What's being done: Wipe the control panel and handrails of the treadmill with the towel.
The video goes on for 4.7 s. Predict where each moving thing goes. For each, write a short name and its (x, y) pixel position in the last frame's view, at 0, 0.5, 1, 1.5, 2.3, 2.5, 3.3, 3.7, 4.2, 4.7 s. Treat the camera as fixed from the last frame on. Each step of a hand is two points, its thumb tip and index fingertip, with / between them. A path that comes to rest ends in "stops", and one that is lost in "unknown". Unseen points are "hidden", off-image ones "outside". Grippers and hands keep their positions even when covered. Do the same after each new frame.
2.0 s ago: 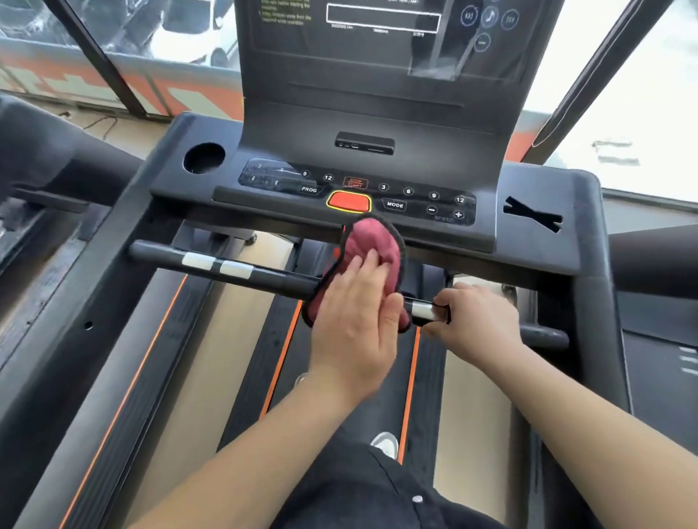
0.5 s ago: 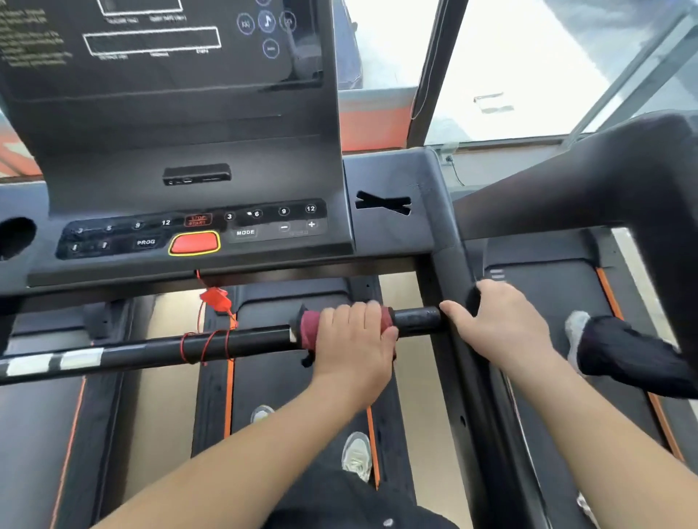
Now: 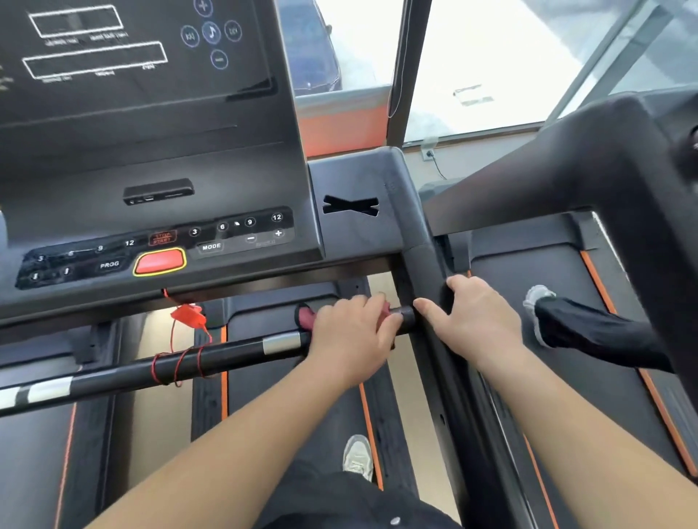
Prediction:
red and dark gray towel: (340, 316) (365, 299) (376, 299) (393, 314) (400, 327) (399, 319) (337, 329) (392, 332) (344, 153) (375, 172)
left hand: (398, 315)/(381, 311) (401, 335)/(392, 313) (417, 351)/(404, 309) (394, 341)/(378, 315) (402, 292)/(398, 308) (408, 301)/(400, 305) (348, 354)/(333, 315) (377, 308)/(378, 309) (366, 151)/(361, 151) (403, 186)/(394, 152)
right hand: (415, 296)/(447, 293) (415, 294)/(448, 292) (416, 293)/(449, 293) (416, 294)/(449, 294) (415, 294)/(449, 295) (417, 294)/(449, 292) (419, 319)/(427, 285) (440, 319)/(446, 293) (404, 251)/(427, 221) (406, 253)/(424, 233)

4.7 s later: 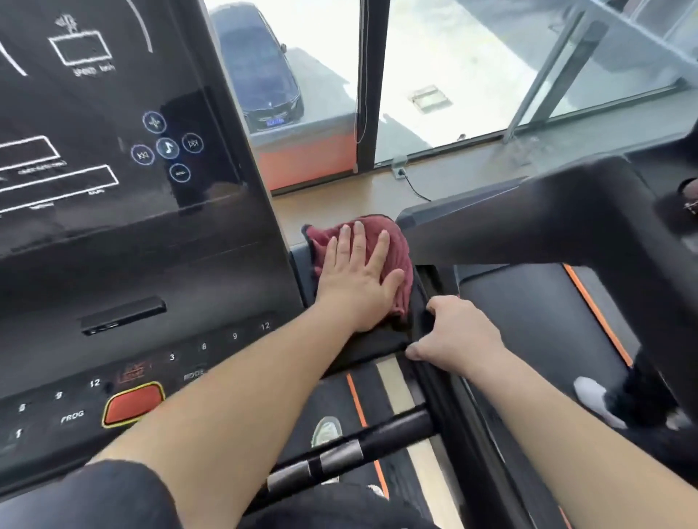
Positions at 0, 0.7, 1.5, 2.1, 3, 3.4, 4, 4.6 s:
red and dark gray towel: (365, 256) (371, 261) (366, 268) (379, 252) (432, 340) (429, 372) (390, 286) (365, 251)
left hand: (398, 271)/(382, 231) (392, 287)/(374, 245) (392, 294)/(383, 252) (393, 262)/(395, 230) (488, 389)/(482, 368) (412, 359)/(417, 365) (378, 315)/(381, 321) (306, 285)/(319, 280)
right hand: (413, 352)/(426, 321) (408, 349)/(427, 328) (406, 345)/(428, 309) (426, 354)/(445, 324) (524, 434)/(522, 399) (422, 398)/(450, 350) (392, 288)/(407, 255) (359, 229)/(383, 209)

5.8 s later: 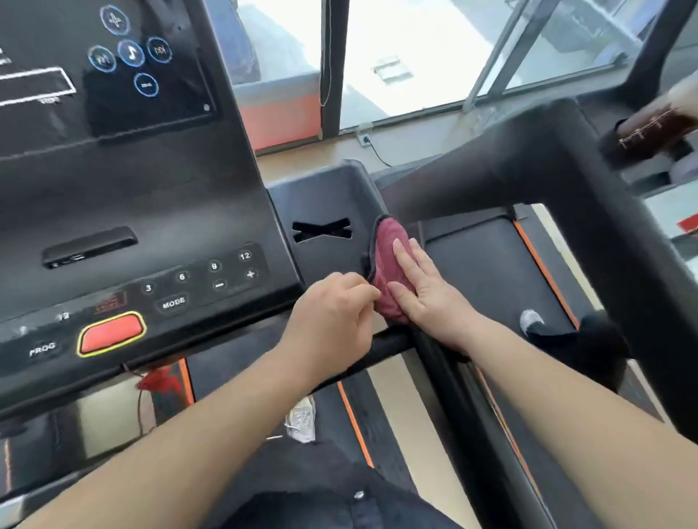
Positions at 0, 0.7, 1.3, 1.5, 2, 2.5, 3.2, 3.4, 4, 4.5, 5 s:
red and dark gray towel: (390, 265) (468, 388) (537, 511) (550, 528) outside outside (514, 477) (463, 380) (470, 415) outside (474, 428)
left hand: (363, 305)/(374, 300) (492, 379)/(471, 334) (564, 521)/(534, 489) (570, 506)/(523, 487) outside outside (448, 494)/(452, 501) (421, 448)/(429, 458) (436, 501)/(443, 483) outside (470, 359)/(418, 368)
right hand: (391, 285)/(393, 241) (556, 446)/(546, 434) outside outside outside outside (474, 453)/(515, 419) (433, 368)/(470, 343) (458, 422)/(480, 372) outside/(575, 525) (548, 448)/(533, 434)

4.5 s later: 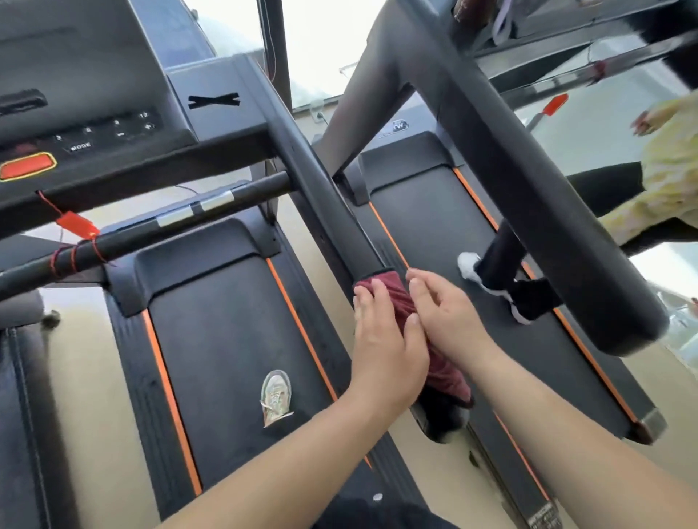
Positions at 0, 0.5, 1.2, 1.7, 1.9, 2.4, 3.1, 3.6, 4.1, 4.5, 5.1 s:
red and dark gray towel: (412, 327) (346, 241) (391, 303) (420, 363) (427, 369) (353, 270) (282, 156) (256, 110) (235, 86) (220, 96) (265, 130)
left hand: (410, 314)/(374, 278) (330, 176)/(303, 207) (405, 291)/(355, 259) (449, 328)/(419, 330) (445, 350)/(440, 345) (307, 204)/(316, 202) (224, 102)/(232, 97) (189, 91)/(193, 81) (170, 95)/(177, 87) (152, 98)/(161, 91) (212, 121)/(222, 118)
right hand: (413, 283)/(404, 272) (384, 223)/(376, 219) (459, 303)/(446, 302) (489, 325)/(471, 337) (460, 319)/(446, 322) (337, 228)/(369, 218) (260, 106)/(287, 94) (223, 61)/(238, 47) (189, 77)/(196, 65) (174, 73)/(172, 62) (249, 120)/(257, 94)

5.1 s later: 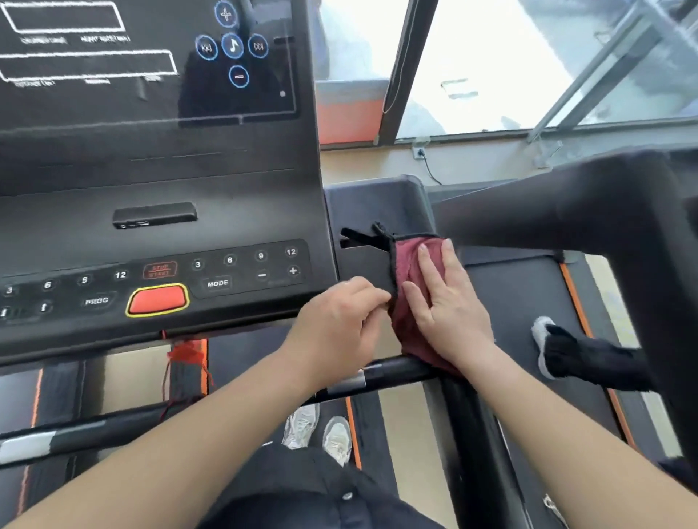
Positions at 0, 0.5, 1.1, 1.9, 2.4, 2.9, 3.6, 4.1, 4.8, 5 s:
red and dark gray towel: (423, 300) (444, 342) (451, 411) outside outside outside (520, 471) (487, 362) (434, 231) (462, 288)
left hand: (378, 310)/(388, 301) (394, 345)/(402, 338) (398, 455)/(406, 455) outside/(341, 496) outside/(558, 527) outside (499, 494)/(514, 465) (468, 389)/(490, 375) (440, 256)/(449, 235) (463, 311)/(474, 297)
right hand: (409, 285)/(424, 248) (434, 308)/(453, 272) (457, 382)/(440, 358) (346, 511)/(310, 500) outside outside (557, 469)/(546, 445) (514, 358)/(502, 348) (491, 339)/(483, 329) (525, 386)/(514, 377)

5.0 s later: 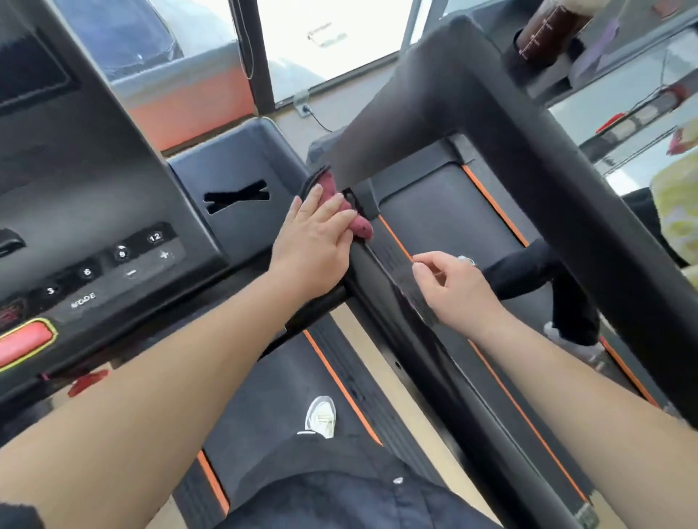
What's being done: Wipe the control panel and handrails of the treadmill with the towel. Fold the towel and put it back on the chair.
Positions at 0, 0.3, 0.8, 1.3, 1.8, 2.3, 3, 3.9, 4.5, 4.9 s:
red and dark gray towel: (338, 205) (391, 284) (537, 481) outside outside outside outside outside outside outside
left hand: (346, 225)/(355, 210) (402, 313)/(408, 291) (546, 528)/(552, 486) outside outside outside outside outside outside outside
right hand: (419, 266)/(412, 264) (478, 337)/(467, 335) outside outside outside outside outside outside outside outside

